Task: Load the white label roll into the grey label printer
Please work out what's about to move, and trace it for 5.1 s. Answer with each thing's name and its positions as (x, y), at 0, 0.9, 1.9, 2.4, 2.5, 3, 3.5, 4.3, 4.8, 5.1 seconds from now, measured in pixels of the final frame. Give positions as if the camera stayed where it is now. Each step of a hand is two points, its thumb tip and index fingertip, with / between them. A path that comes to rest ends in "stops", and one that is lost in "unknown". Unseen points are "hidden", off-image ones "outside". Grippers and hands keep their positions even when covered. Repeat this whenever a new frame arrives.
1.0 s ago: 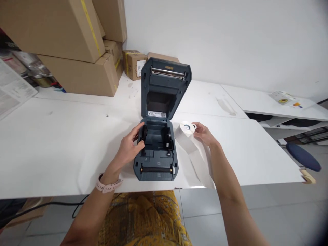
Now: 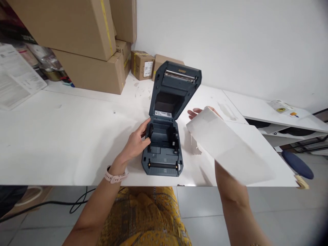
grey label printer with hinged lid: (166, 120) (166, 120) (166, 120) (166, 120) (166, 120) (166, 139) (164, 143) stops
large white label roll: (202, 122) (162, 136) stops
left hand: (151, 139)/(151, 119) (153, 138)/(151, 118) (157, 137)/(153, 120) (160, 168)/(145, 138) (160, 167)/(144, 138) (159, 173)/(136, 143) (154, 153)/(142, 134) (151, 164)/(139, 144) (166, 188)/(155, 204) (161, 193)/(149, 212)
right hand: (206, 122)/(199, 114) (156, 150)/(152, 132) (152, 187)/(155, 156) (194, 142)/(192, 128) (208, 105)/(209, 87) (197, 144)/(185, 132) (185, 162)/(180, 155) (178, 161)/(185, 141) (179, 162)/(186, 141) (175, 163)/(168, 153)

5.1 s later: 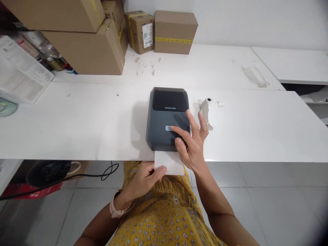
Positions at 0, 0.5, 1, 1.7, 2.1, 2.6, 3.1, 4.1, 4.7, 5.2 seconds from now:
grey label printer with hinged lid: (168, 119) (168, 119) (169, 120) (169, 93) stops
large white label roll: (167, 112) (167, 112) (167, 112) (167, 112) (166, 111) (171, 110) (200, 103) hidden (195, 106) (195, 106)
small white paper roll: (207, 103) (207, 103) (207, 103) (207, 103) (207, 103) (207, 103) (202, 105) (191, 111) (166, 120) (166, 120)
left hand: (165, 166)/(156, 181) (154, 146)/(146, 128) (154, 149)/(144, 128) (154, 113)/(151, 103) (152, 117)/(151, 103) (150, 118)/(154, 105) (151, 117)/(153, 102) stops
right hand: (178, 138)/(171, 129) (162, 142)/(165, 133) (187, 152)/(193, 126) (197, 40)/outside (160, 116)/(157, 100) (175, 123)/(161, 98) (196, 112)/(195, 95) (201, 115)/(183, 102) (162, 122)/(160, 119) (166, 128)/(160, 127)

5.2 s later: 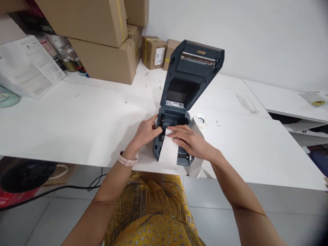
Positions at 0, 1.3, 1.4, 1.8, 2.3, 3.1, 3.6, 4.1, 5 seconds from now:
grey label printer with hinged lid: (177, 109) (177, 109) (177, 109) (177, 109) (177, 109) (177, 109) (177, 125) (175, 132) (175, 131)
left hand: (159, 128)/(161, 114) (160, 128)/(160, 114) (161, 128)/(160, 114) (165, 127)/(160, 109) (167, 127)/(161, 109) (177, 144)/(164, 114) (174, 166)/(150, 135) (168, 144)/(154, 125) (179, 168)/(175, 187)
right hand: (174, 140)/(167, 138) (187, 164)/(167, 152) (185, 165)/(167, 153) (185, 168)/(167, 154) (184, 169)/(168, 155) (249, 47)/(254, 34) (219, 125)/(204, 108) (189, 148)/(198, 132) (188, 147)/(195, 130)

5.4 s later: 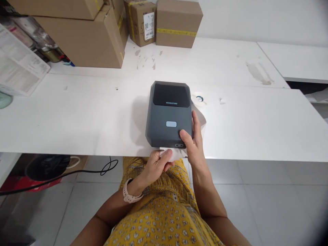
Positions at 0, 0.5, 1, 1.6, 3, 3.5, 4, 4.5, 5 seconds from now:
grey label printer with hinged lid: (170, 115) (169, 113) (171, 109) (170, 87) stops
large white label roll: (199, 101) (199, 101) (199, 101) (199, 101) (199, 101) (197, 100) (174, 98) (164, 111) (166, 110)
small white paper roll: (168, 117) (168, 117) (168, 117) (168, 117) (210, 114) hidden hidden hidden hidden
left hand: (174, 150)/(171, 168) (134, 137)/(143, 142) (132, 116)/(139, 100) (158, 113)/(152, 92) (155, 113)/(151, 93) (153, 114)/(152, 92) stops
right hand: (181, 130)/(194, 109) (165, 134)/(164, 129) (190, 140)/(208, 98) (197, 6)/outside (212, 116)/(207, 103) (195, 110)/(193, 96) (173, 112)/(171, 92) (164, 123)/(158, 104) (158, 120)/(158, 104)

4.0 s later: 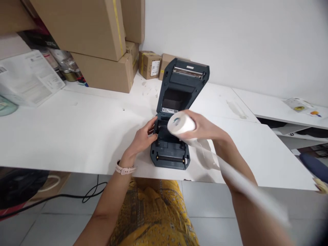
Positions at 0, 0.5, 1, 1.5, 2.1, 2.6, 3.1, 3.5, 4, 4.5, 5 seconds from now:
grey label printer with hinged lid: (173, 115) (173, 115) (173, 115) (173, 115) (173, 115) (171, 114) (172, 136) (170, 137) (172, 136) (172, 137) (175, 136)
large white label roll: (180, 124) (169, 133) stops
left hand: (157, 135)/(158, 117) (157, 135)/(157, 116) (157, 135)/(157, 116) (157, 134)/(158, 117) (169, 157)/(153, 134) (168, 161)/(146, 137) (149, 152)/(143, 133) (164, 148)/(149, 129) (161, 174)/(159, 185) (165, 179)/(159, 188) (145, 167)/(150, 179)
right hand: (178, 135)/(175, 119) (168, 143)/(163, 126) (162, 140)/(161, 126) (162, 175)/(160, 153) (168, 185)/(165, 168) (223, 57)/(204, 57) (198, 155)/(187, 143) (189, 158)/(184, 151) (189, 157)/(186, 149) (189, 157)/(185, 148) (183, 156)/(175, 145)

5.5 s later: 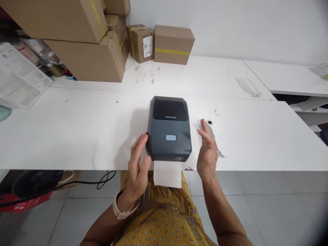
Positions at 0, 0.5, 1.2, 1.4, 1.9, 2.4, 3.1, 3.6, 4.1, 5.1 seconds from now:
grey label printer with hinged lid: (169, 128) (169, 130) (169, 103) stops
large white label roll: (167, 121) (167, 121) (167, 121) (167, 121) (165, 121) (174, 122) (193, 124) stops
small white paper roll: (209, 124) (209, 124) (209, 124) (209, 124) (209, 124) (208, 125) (208, 125) (201, 123) (166, 129) (167, 129)
left hand: (147, 154)/(146, 136) (147, 152)/(145, 132) (154, 123)/(150, 108) (154, 125)/(150, 110) (151, 127)/(155, 113) (150, 127)/(154, 112) (151, 126)/(153, 112) (151, 127)/(153, 111) (152, 127)/(155, 113) (154, 126)/(153, 112)
right hand: (203, 149)/(196, 131) (195, 157)/(193, 134) (202, 33)/(204, 14) (198, 47)/(208, 23) (162, 128)/(158, 112) unknown

